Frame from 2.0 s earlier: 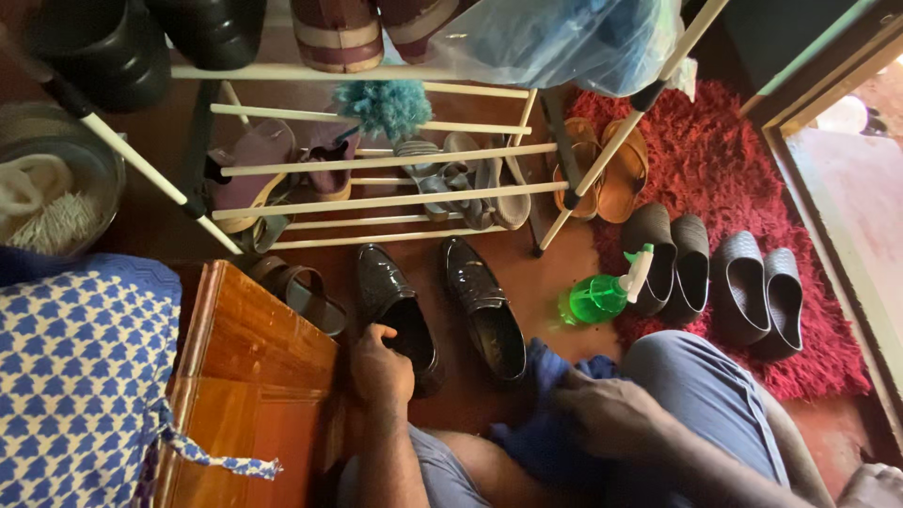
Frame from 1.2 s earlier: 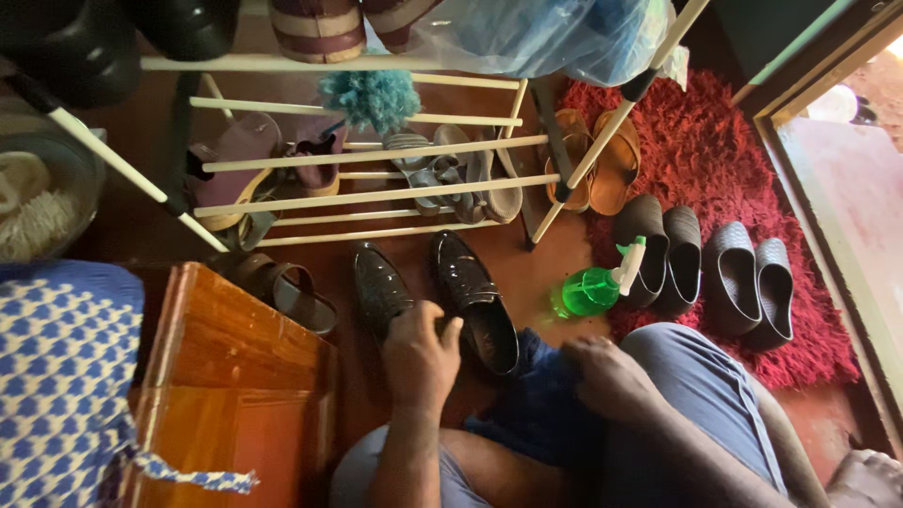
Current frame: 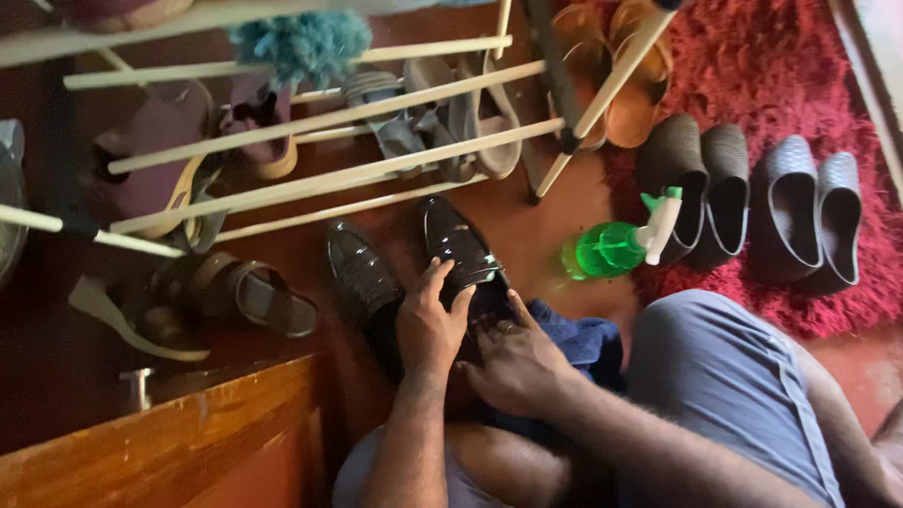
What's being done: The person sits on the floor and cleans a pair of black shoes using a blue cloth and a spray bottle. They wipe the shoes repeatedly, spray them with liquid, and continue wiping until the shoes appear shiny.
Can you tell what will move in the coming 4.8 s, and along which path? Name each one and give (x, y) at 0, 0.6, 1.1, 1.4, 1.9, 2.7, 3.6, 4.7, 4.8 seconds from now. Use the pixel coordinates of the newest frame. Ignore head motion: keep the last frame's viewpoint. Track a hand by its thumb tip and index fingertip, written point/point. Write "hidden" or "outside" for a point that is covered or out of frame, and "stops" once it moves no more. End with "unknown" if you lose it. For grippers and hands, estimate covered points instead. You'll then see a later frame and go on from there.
blue cloth: (571, 353) (569, 361) (570, 357) (571, 358) (569, 355) (559, 371) (567, 362) (534, 345) (538, 353)
left hand: (470, 287)/(446, 262) (460, 283)/(449, 262) (475, 267)/(470, 256) (473, 255)/(468, 252) (475, 252)/(468, 250) (478, 274)/(474, 256) (479, 277)/(473, 253) stops
right hand: (467, 370)/(478, 325) (470, 367)/(473, 328) (485, 372)/(470, 320) (482, 369)/(469, 318) (464, 359)/(477, 343) (500, 366)/(499, 343) (455, 382)/(477, 304) (515, 287)/(503, 273) (525, 301)/(513, 287)

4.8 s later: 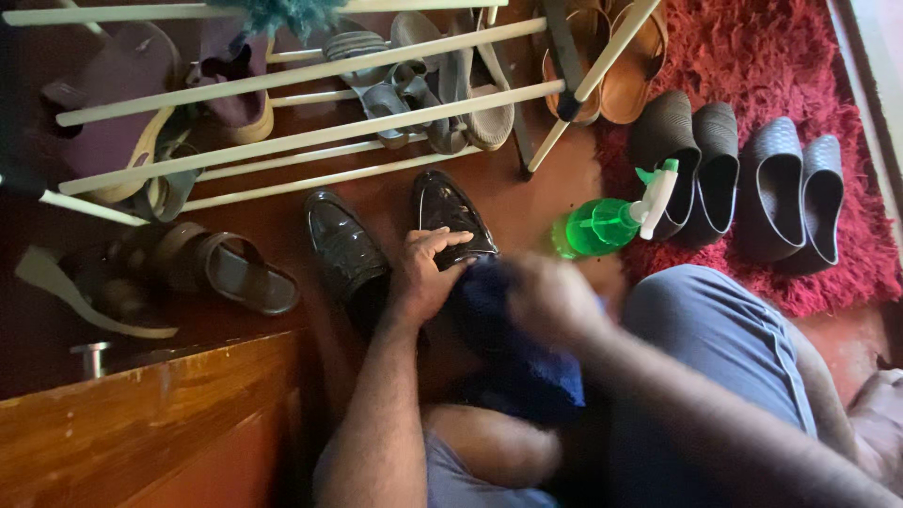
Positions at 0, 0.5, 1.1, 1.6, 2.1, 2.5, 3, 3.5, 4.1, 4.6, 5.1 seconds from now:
blue cloth: (526, 343) (527, 358) (551, 331) (550, 327) (558, 323) (557, 329) (549, 343) (516, 317) (631, 382) (559, 347) (560, 329)
left hand: (475, 265)/(468, 236) (473, 268)/(468, 237) (472, 268)/(469, 240) (474, 267)/(434, 203) (478, 267)/(435, 204) (476, 268)/(435, 203) (473, 269)/(440, 205) (457, 262)/(444, 204) (455, 264)/(443, 204) (461, 266)/(449, 210) (466, 260)/(443, 213)
right hand: (516, 290)/(504, 275) (486, 318)/(485, 295) (469, 341)/(459, 321) (477, 338)/(473, 325) (481, 338)/(471, 310) (476, 323)/(469, 306) (477, 304)/(477, 300) (538, 272)/(522, 274) (645, 290)/(634, 291) (471, 328)/(473, 303) (469, 328)/(459, 293)

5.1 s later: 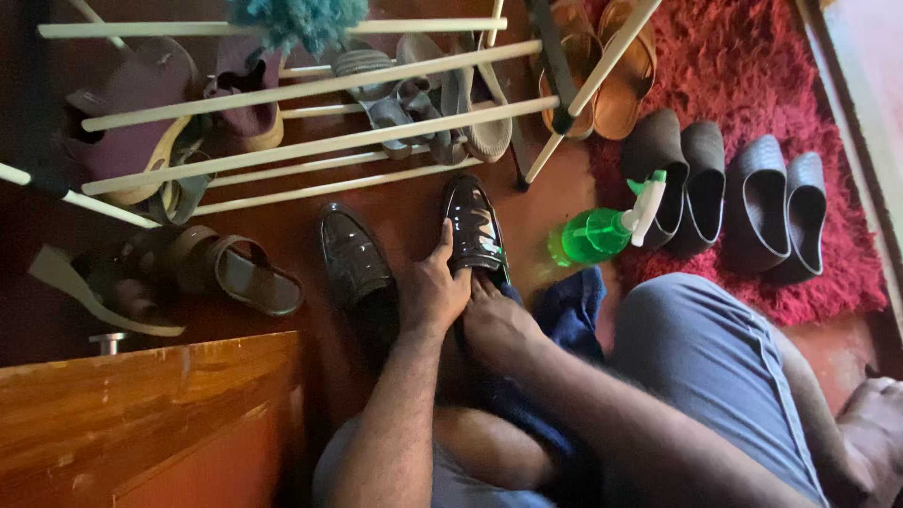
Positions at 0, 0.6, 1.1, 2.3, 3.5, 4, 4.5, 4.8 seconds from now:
blue cloth: (560, 332) (569, 329) (568, 324) (567, 316) (569, 313) (567, 306) (571, 309) (575, 309)
left hand: (469, 264)/(448, 218) (469, 260)/(447, 213) (465, 268)/(443, 213) (460, 265)/(436, 229) (450, 269)/(435, 224) stops
right hand: (472, 330)/(462, 296) (475, 334)/(468, 321) (479, 326)/(468, 301) (485, 315)/(470, 276) (462, 290)/(458, 290) (442, 282)/(441, 279) (479, 302)/(470, 280) (492, 327)/(488, 312)

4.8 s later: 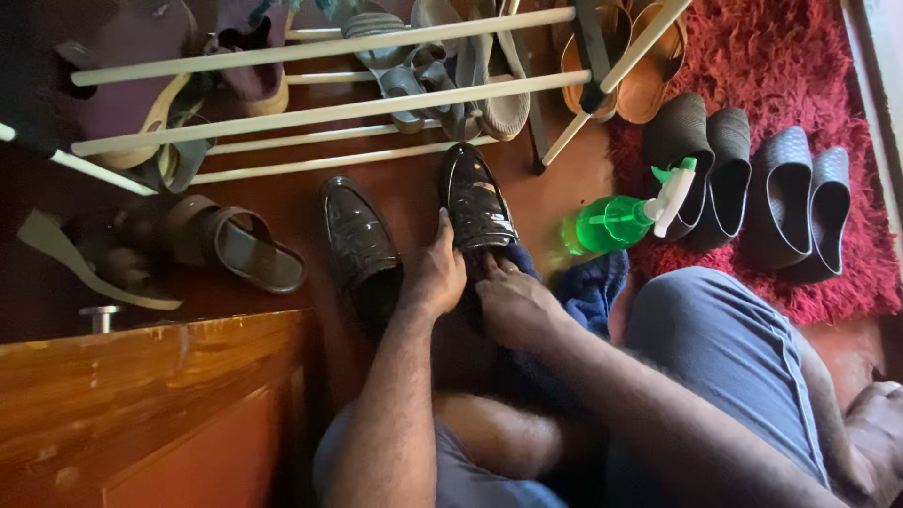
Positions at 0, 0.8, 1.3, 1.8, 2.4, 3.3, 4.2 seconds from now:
glossy black loafer: (483, 230) (477, 222) (484, 272) (491, 288) (488, 283) (483, 278) (481, 276)
left hand: (455, 251)/(436, 209) (451, 256)/(436, 210) (457, 223)/(437, 185) (452, 232)/(451, 220) (448, 228)/(450, 211) (444, 225)/(424, 229) (438, 220)/(421, 225)
right hand: (495, 315)/(491, 300) (448, 252)/(459, 232) (482, 303)/(459, 274) (509, 329)/(494, 315) (483, 304)/(456, 273) (484, 294)/(467, 279) (524, 336)/(525, 337)

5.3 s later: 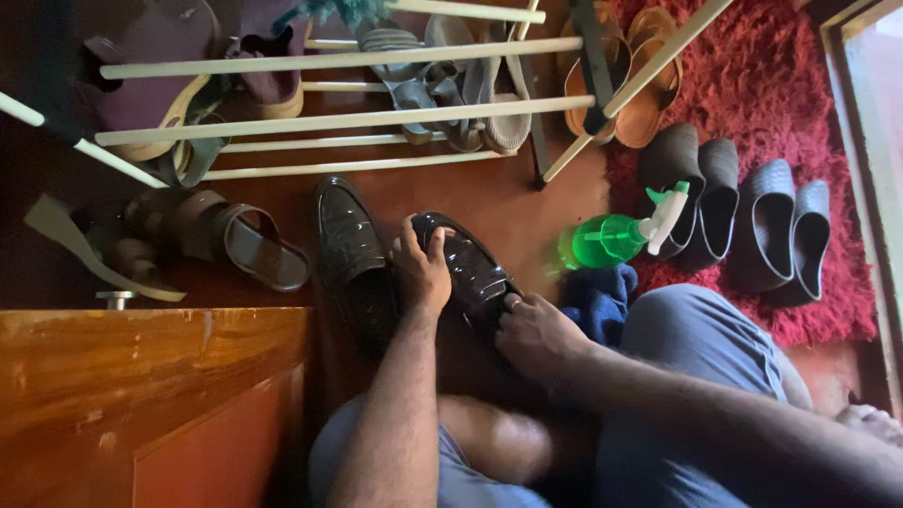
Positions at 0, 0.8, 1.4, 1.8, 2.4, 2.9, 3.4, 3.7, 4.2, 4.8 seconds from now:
glossy black loafer: (477, 284) (488, 280) (514, 231) (525, 212) stops
glossy black loafer: (354, 261) (354, 261) (354, 261) (354, 261) (354, 261) (354, 261) (363, 269) (371, 247) (397, 227) (439, 217)
blue cloth: (595, 308) (595, 308) (595, 308) (570, 320) (550, 285) (558, 294) (556, 298) (569, 294) (611, 308) (632, 301)
left hand: (441, 231)/(414, 215) (451, 228)/(419, 209) (448, 215)/(447, 206) (439, 223)/(442, 219) (505, 243)/(506, 239) (387, 253)/(392, 248) (316, 281)/(345, 256) (321, 272)/(358, 248) (341, 254)/(384, 238) (375, 241)/(411, 225)
right hand: (510, 347)/(516, 344) (516, 377)/(521, 360) (493, 319)/(513, 297) (524, 254)/(509, 266) (516, 281)/(521, 240) (516, 283)/(520, 257) (507, 287)/(510, 264) (510, 279)/(516, 261) (514, 332)/(510, 290) (528, 287)/(551, 248)

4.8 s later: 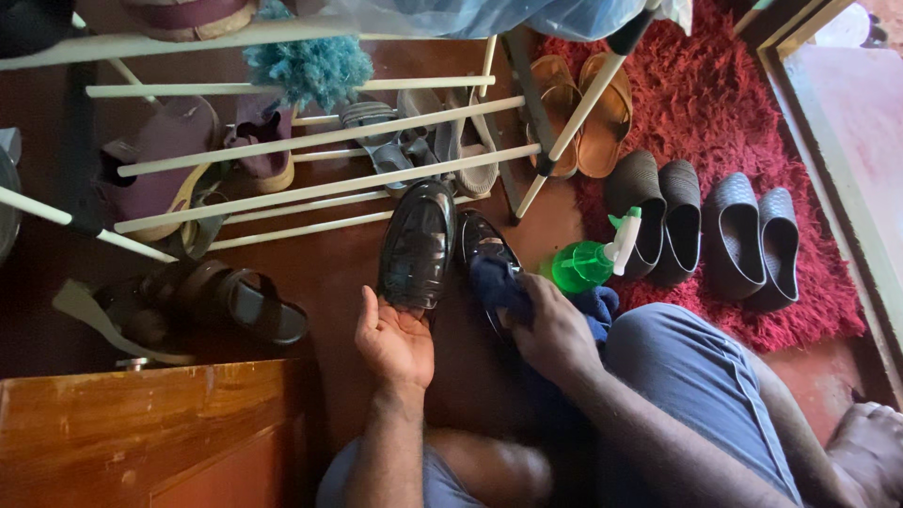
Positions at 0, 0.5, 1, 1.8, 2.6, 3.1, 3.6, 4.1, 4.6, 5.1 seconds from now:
glossy black loafer: (415, 261) (418, 258) (418, 262) (418, 261) (435, 313) (396, 293) stops
blue cloth: (553, 322) (570, 354) stops
green spray bottle: (587, 264) (587, 264) (578, 266) (565, 353) (545, 387) (532, 411) (516, 416) (520, 415) (518, 417) (515, 421)
left hand: (361, 288)/(393, 270) (355, 286)/(390, 268) (346, 286)/(397, 255) (355, 294)/(394, 266) (394, 333)/(415, 323) (368, 315)/(387, 288) (367, 311)/(394, 282) (364, 309)/(389, 280) (366, 314)/(379, 291) (362, 320)/(379, 296)
right hand: (505, 316)/(523, 278) (627, 261)/(673, 228) (586, 262)/(593, 248) (599, 275)/(563, 287) (552, 362)/(508, 362) (527, 365)/(502, 348) (501, 377)/(484, 367) (514, 368)/(491, 358) (505, 373)/(488, 360) (494, 385)/(477, 380)

